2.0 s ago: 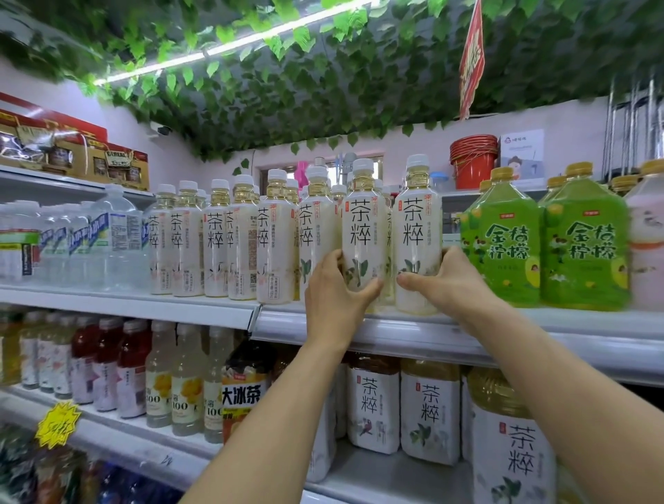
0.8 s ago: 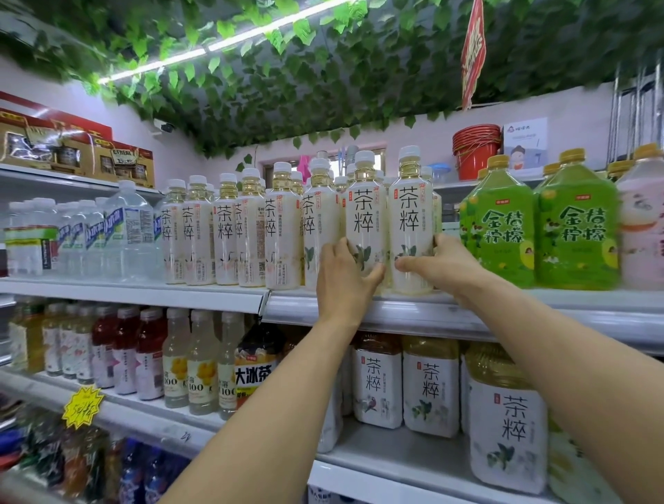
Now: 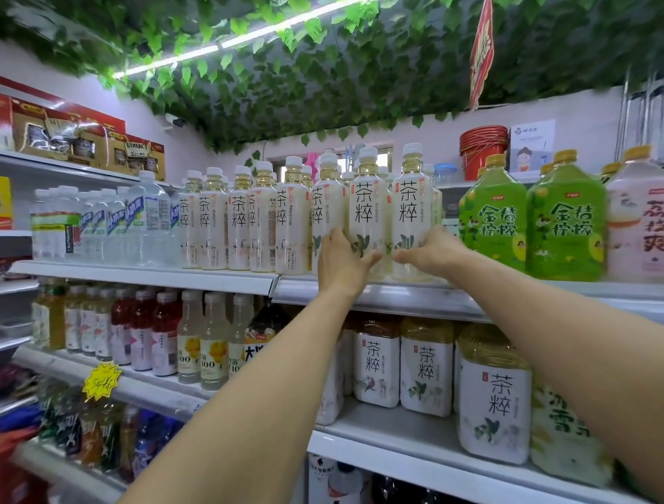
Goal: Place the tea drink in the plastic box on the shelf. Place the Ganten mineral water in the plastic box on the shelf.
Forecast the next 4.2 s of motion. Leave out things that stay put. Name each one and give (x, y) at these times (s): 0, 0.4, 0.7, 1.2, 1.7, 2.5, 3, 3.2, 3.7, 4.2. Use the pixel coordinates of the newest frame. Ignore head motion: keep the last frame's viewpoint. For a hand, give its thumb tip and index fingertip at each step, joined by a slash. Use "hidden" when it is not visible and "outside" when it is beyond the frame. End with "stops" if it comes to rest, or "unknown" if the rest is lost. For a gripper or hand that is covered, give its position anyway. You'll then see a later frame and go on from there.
left hand: (381, 249)/(350, 232) (329, 269)/(324, 259) (279, 353)/(282, 340) outside outside unknown
right hand: (391, 253)/(408, 245) (383, 249)/(392, 228) (361, 332)/(362, 314) outside outside unknown

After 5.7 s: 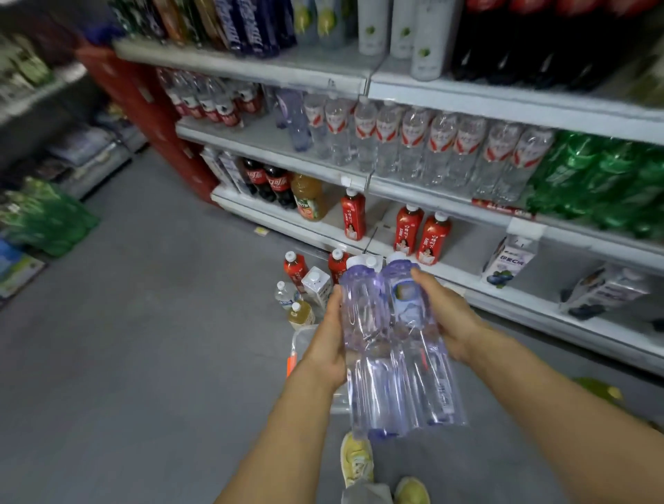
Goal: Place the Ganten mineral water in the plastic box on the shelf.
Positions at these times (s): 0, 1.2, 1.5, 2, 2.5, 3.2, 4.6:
purple Ganten water bottle: (371, 348) (137, 324) outside outside outside (9, 65) (204, 116)
purple Ganten water bottle: (421, 343) (291, 263) outside outside outside (75, 65) (220, 118)
left hand: (344, 282)/(375, 302) (152, 180)/(243, 212) outside/(67, 198) outside outside (43, 35)/(85, 57) (228, 117)/(228, 121)
right hand: (408, 270)/(394, 289) (197, 74)/(232, 122) outside outside outside (104, 23)/(91, 42) (230, 117)/(241, 115)

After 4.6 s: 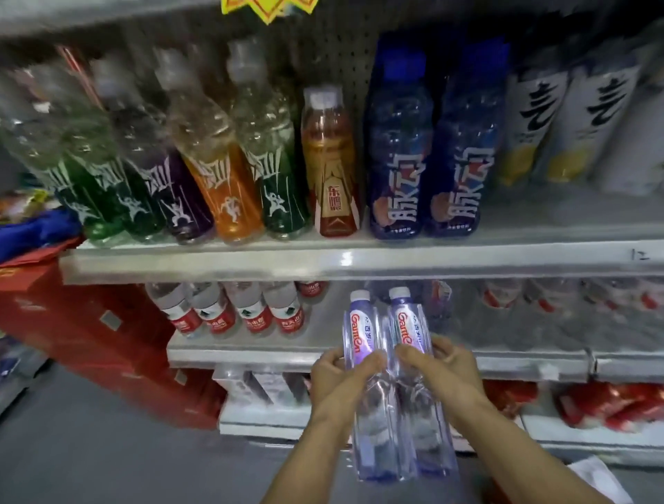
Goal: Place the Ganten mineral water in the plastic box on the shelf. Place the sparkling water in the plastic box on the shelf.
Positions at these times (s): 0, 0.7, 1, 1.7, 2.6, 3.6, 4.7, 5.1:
purple Ganten water bottle: (372, 388) (361, 316) (359, 306) (358, 301) (358, 293) (360, 306) stops
purple Ganten water bottle: (420, 385) (395, 309) (392, 308) (393, 296) (398, 285) (394, 303) stops
left hand: (387, 357)/(366, 355) (374, 295)/(354, 279) (366, 300)/(345, 279) (376, 333)/(356, 304) (377, 335)/(353, 306) (349, 372)/(340, 359) outside unknown
right hand: (393, 355)/(405, 341) (379, 287)/(397, 265) (378, 293)/(397, 269) (376, 328)/(399, 297) (384, 335)/(393, 316) (420, 405)/(417, 384) outside unknown

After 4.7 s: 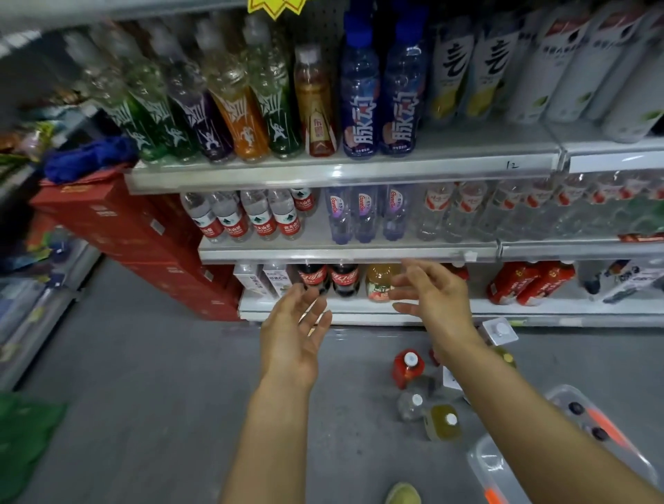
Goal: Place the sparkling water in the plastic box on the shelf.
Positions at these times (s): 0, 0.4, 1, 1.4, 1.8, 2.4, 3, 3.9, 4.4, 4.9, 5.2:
lemon-label sparkling water bottle: hidden hidden (558, 456) (558, 456) (558, 456) (558, 456) (558, 456) (558, 456) (554, 458) (555, 460) (577, 471)
lemon-label sparkling water bottle: hidden hidden (573, 437) (573, 437) (573, 437) (573, 437) (573, 437) (573, 437) (566, 438) (569, 441) (585, 447)
left hand: (304, 288)/(311, 286) (281, 403)/(289, 404) unknown
right hand: (413, 270)/(401, 267) (458, 366)/(439, 351) unknown

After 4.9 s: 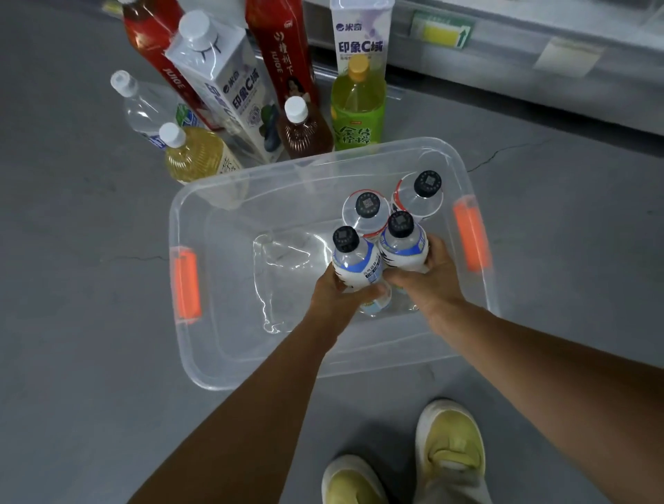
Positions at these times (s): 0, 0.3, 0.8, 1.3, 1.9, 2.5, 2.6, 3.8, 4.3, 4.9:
lemon-label sparkling water bottle: (359, 266) (347, 272) (201, 306) hidden hidden hidden hidden hidden hidden hidden
lemon-label sparkling water bottle: (404, 249) (401, 247) (428, 186) hidden hidden hidden hidden hidden hidden hidden
right hand: (378, 276)/(405, 240) (380, 275)/(403, 232) (373, 158)/(364, 88) unknown

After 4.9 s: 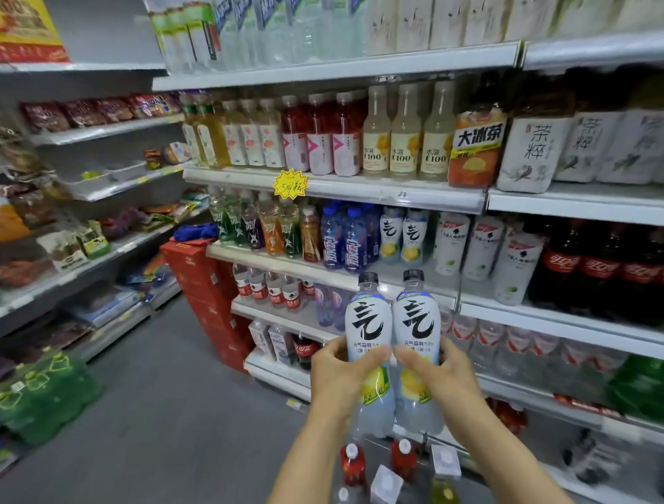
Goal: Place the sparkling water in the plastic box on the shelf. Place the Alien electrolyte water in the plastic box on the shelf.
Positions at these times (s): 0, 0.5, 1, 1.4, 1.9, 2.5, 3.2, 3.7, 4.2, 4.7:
lemon-label sparkling water bottle: (370, 355) (373, 274) (387, 254) (388, 244) (386, 244) stops
lemon-label sparkling water bottle: (417, 352) (405, 276) (414, 254) (412, 243) (410, 245) (413, 248) (407, 247) stops
left hand: (393, 354)/(375, 344) (386, 267)/(377, 266) (398, 252)/(387, 243) (396, 249)/(384, 236) (392, 255)/(384, 244) (389, 265)/(382, 255) (387, 293)/(381, 287) (390, 325)/(384, 318) (424, 416)/(420, 407) outside
right hand: (393, 353)/(407, 339) (389, 274)/(402, 269) (398, 253)/(417, 251) (397, 251)/(412, 243) (394, 255)/(411, 242) (396, 267)/(410, 263) (406, 291)/(416, 282) (426, 340)/(431, 329) (483, 433)/(485, 421) outside

